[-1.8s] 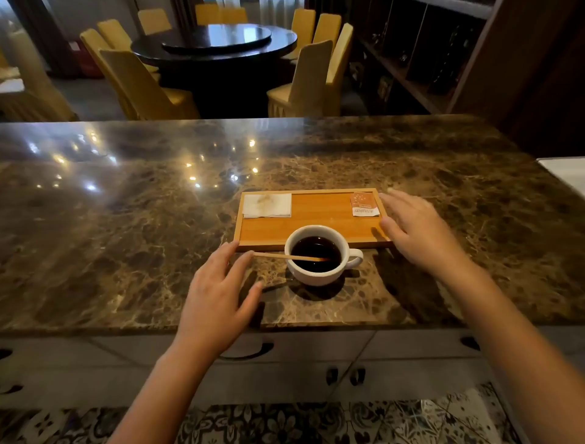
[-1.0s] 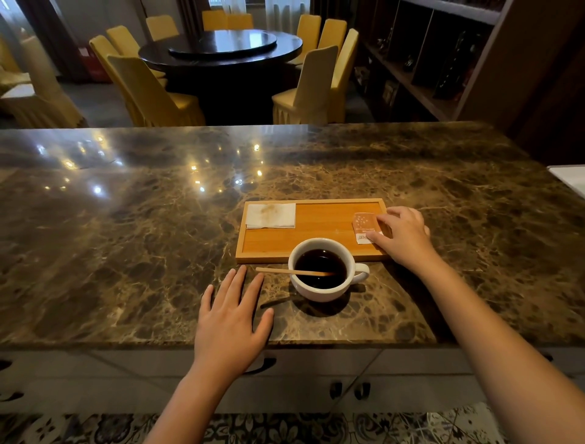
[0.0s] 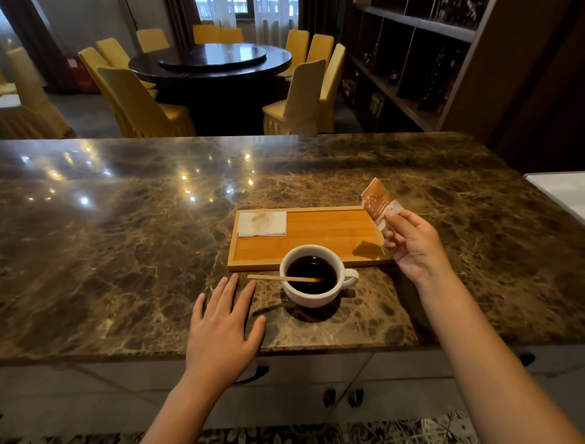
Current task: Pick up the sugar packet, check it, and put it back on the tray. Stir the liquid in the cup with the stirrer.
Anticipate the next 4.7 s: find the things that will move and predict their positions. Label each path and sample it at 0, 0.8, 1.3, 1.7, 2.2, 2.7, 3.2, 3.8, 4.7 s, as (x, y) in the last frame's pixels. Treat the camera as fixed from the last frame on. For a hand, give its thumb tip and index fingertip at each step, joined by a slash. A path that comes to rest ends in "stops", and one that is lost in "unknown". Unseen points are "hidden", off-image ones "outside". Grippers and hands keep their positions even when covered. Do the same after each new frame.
orange and white sugar packet: (381, 203) (335, 223) (333, 224) (357, 212) (383, 203) (365, 217) (359, 221) stops
wooden stirrer: (285, 278) (285, 278) (285, 278) (285, 278) (285, 278) (285, 278) (285, 278) (285, 278) (347, 255)
right hand: (385, 214)/(386, 211) (354, 218)/(356, 212) (353, 222)/(353, 189) (368, 224)/(376, 211) (384, 217)/(382, 213) (372, 221)/(380, 216) (357, 236)/(353, 219) (323, 227)/(320, 211) (351, 243)/(346, 243)

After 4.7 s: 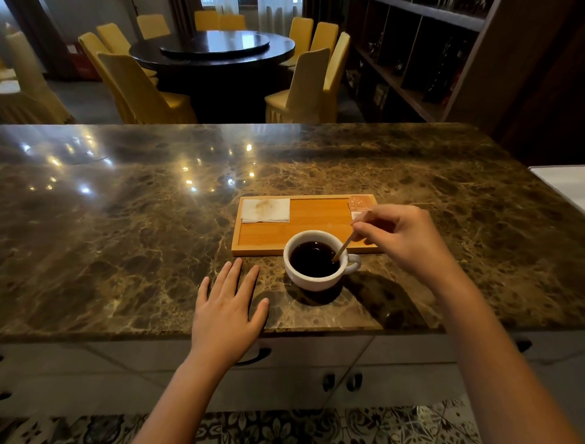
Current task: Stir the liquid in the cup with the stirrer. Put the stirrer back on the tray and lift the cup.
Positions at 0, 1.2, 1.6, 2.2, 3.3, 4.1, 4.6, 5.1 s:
wooden stirrer: (350, 240) (328, 247) (353, 246) (326, 246) (353, 239) (368, 219) (359, 182) (268, 199)
right hand: (355, 227)/(350, 227) (335, 236)/(328, 241) (360, 237)/(352, 243) (331, 243)/(324, 242) (357, 227)/(353, 234) (388, 197)/(374, 202) (369, 160)/(357, 157) (268, 198)/(262, 194)

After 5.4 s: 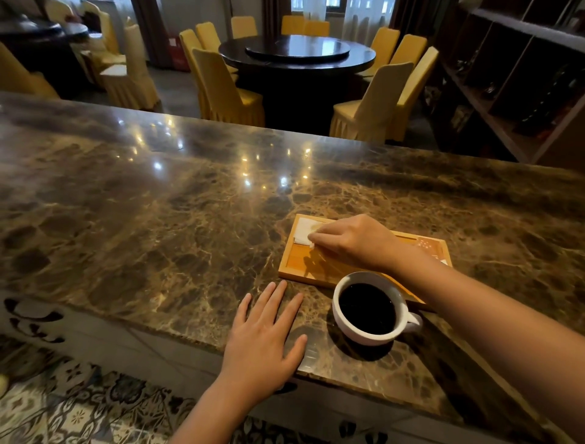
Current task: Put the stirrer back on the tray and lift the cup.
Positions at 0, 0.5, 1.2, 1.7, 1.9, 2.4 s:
wooden stirrer: (313, 244) (315, 257) stops
white coffee cup: (369, 308) (369, 308) (369, 308) (369, 311) (377, 303) (393, 246)
right hand: (316, 242)/(314, 240) (311, 261)/(308, 251) (410, 315)/(399, 310) (411, 320)/(399, 328) (420, 313)/(409, 322) (432, 253)/(418, 259)

